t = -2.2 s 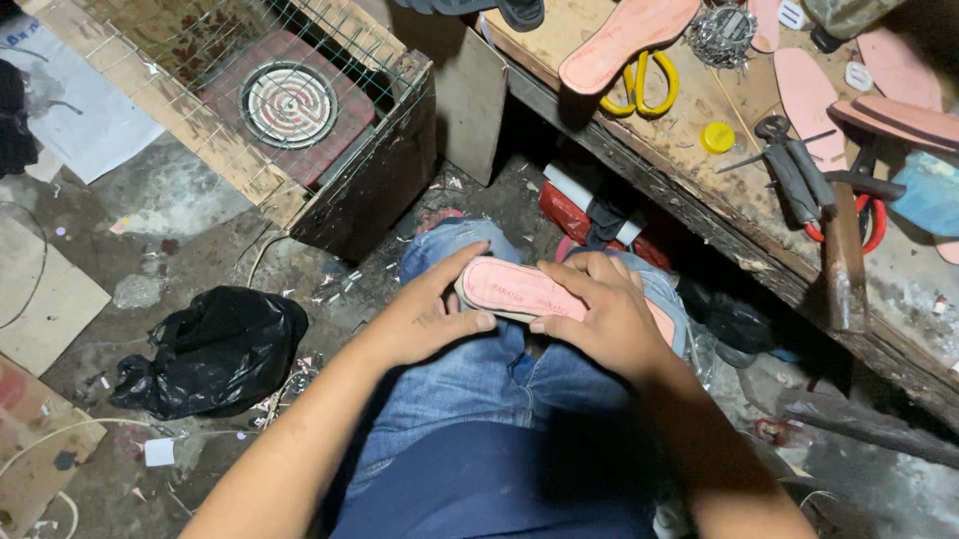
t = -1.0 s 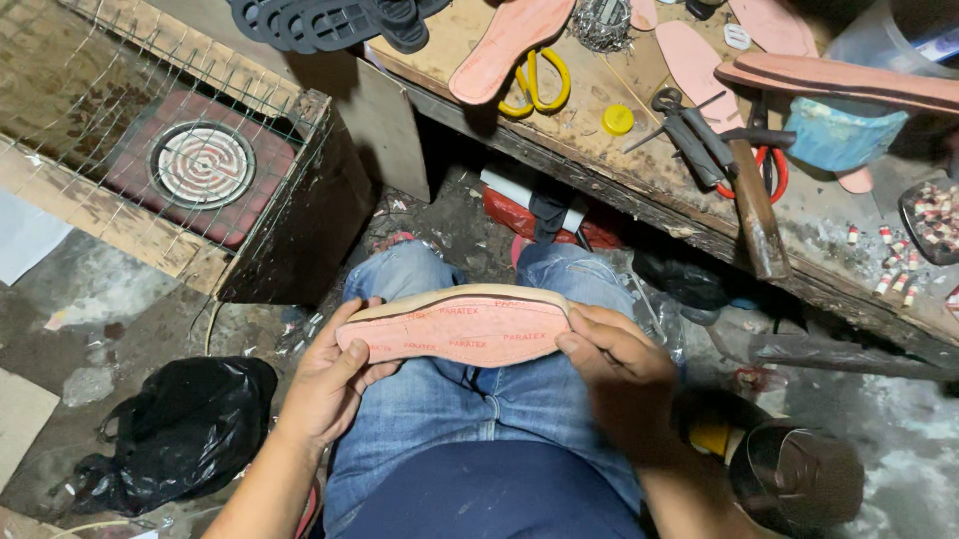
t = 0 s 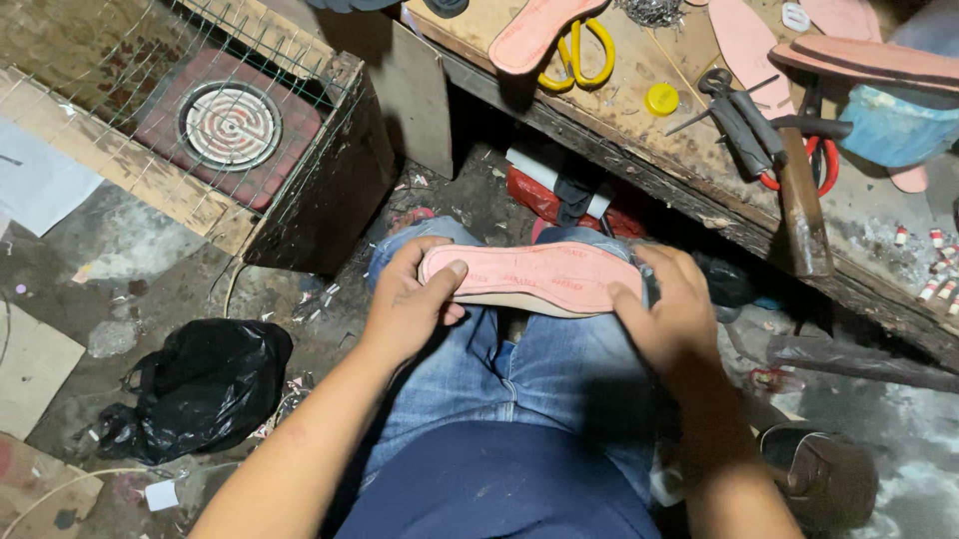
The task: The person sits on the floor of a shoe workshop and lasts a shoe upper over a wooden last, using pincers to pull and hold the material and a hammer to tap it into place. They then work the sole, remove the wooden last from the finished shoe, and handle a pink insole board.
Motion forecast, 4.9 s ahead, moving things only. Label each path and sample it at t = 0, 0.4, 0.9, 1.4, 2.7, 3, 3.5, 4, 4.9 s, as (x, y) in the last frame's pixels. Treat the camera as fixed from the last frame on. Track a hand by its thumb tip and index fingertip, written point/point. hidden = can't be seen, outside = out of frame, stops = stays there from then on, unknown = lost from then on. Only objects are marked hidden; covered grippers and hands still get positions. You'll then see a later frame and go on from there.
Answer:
wooden shoe last with pink insole board: (530, 279) (523, 276) (526, 276) (520, 280) (538, 288) (541, 286) (561, 279) stops
left hand: (459, 267)/(455, 249) (469, 286)/(463, 248) (476, 311)/(469, 250) (474, 319)/(470, 255) (476, 323)/(476, 268) (479, 320)/(479, 262) (484, 319)/(482, 256) (482, 316)/(483, 256) (471, 314)/(479, 255)
right hand: (611, 293)/(628, 257) (503, 303)/(501, 244) (509, 306)/(508, 248) (503, 310)/(507, 256) (610, 99)/(623, 87) (591, 116)/(601, 109) (468, 277)/(466, 272) (456, 281)/(458, 275) (450, 293)/(447, 269)

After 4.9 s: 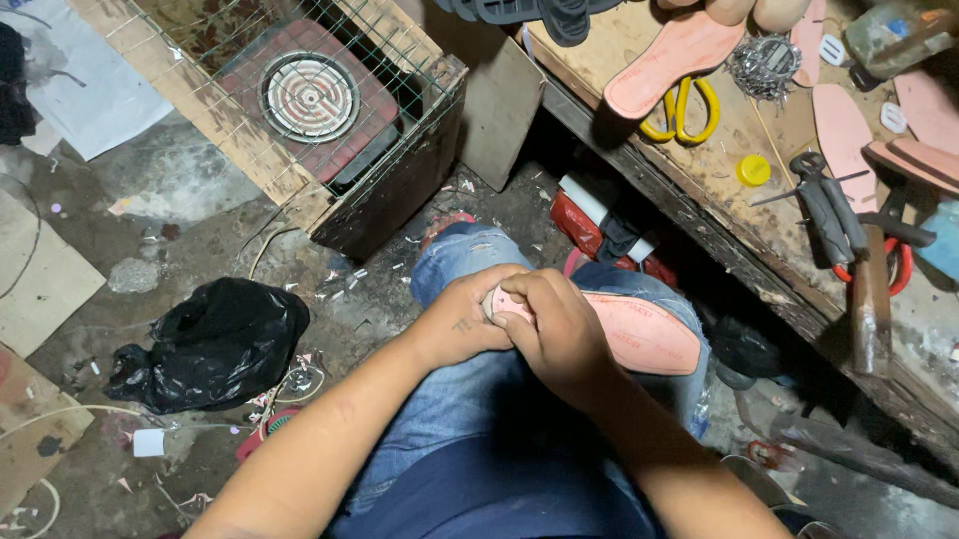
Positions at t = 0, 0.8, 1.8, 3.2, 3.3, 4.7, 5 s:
wooden shoe last with pink insole board: (610, 326) (609, 327) (582, 322) (605, 324) (614, 309) (593, 311) (591, 314)
hammer with wooden handle: (871, 284) (871, 284) (867, 274) (577, 343) (587, 352) (525, 346) (514, 338)
right hand: (505, 313)/(508, 290) (500, 304)/(502, 301) (801, 287)/(863, 271) (588, 401)/(607, 341) (577, 396)/(593, 348) (560, 401)/(559, 354) (538, 371)/(562, 398)

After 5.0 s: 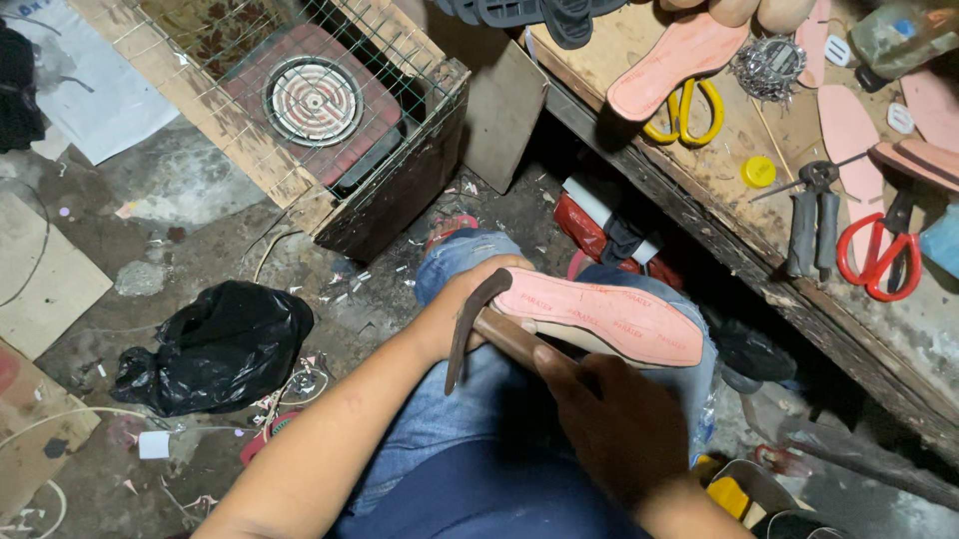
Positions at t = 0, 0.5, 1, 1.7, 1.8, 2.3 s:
hammer with wooden handle: (517, 343) (498, 345) (561, 330) (654, 354) (679, 357) hidden
left hand: (529, 324)/(535, 282) (531, 329)/(536, 278) (531, 322)/(535, 274) (531, 325)/(533, 267) (524, 327)/(520, 268) (580, 357)/(629, 275)
right hand: (542, 376)/(566, 403) (527, 380)/(548, 392) (564, 382)/(574, 318) (629, 389)/(643, 348) (660, 402)/(673, 372) (641, 530)/(645, 506)

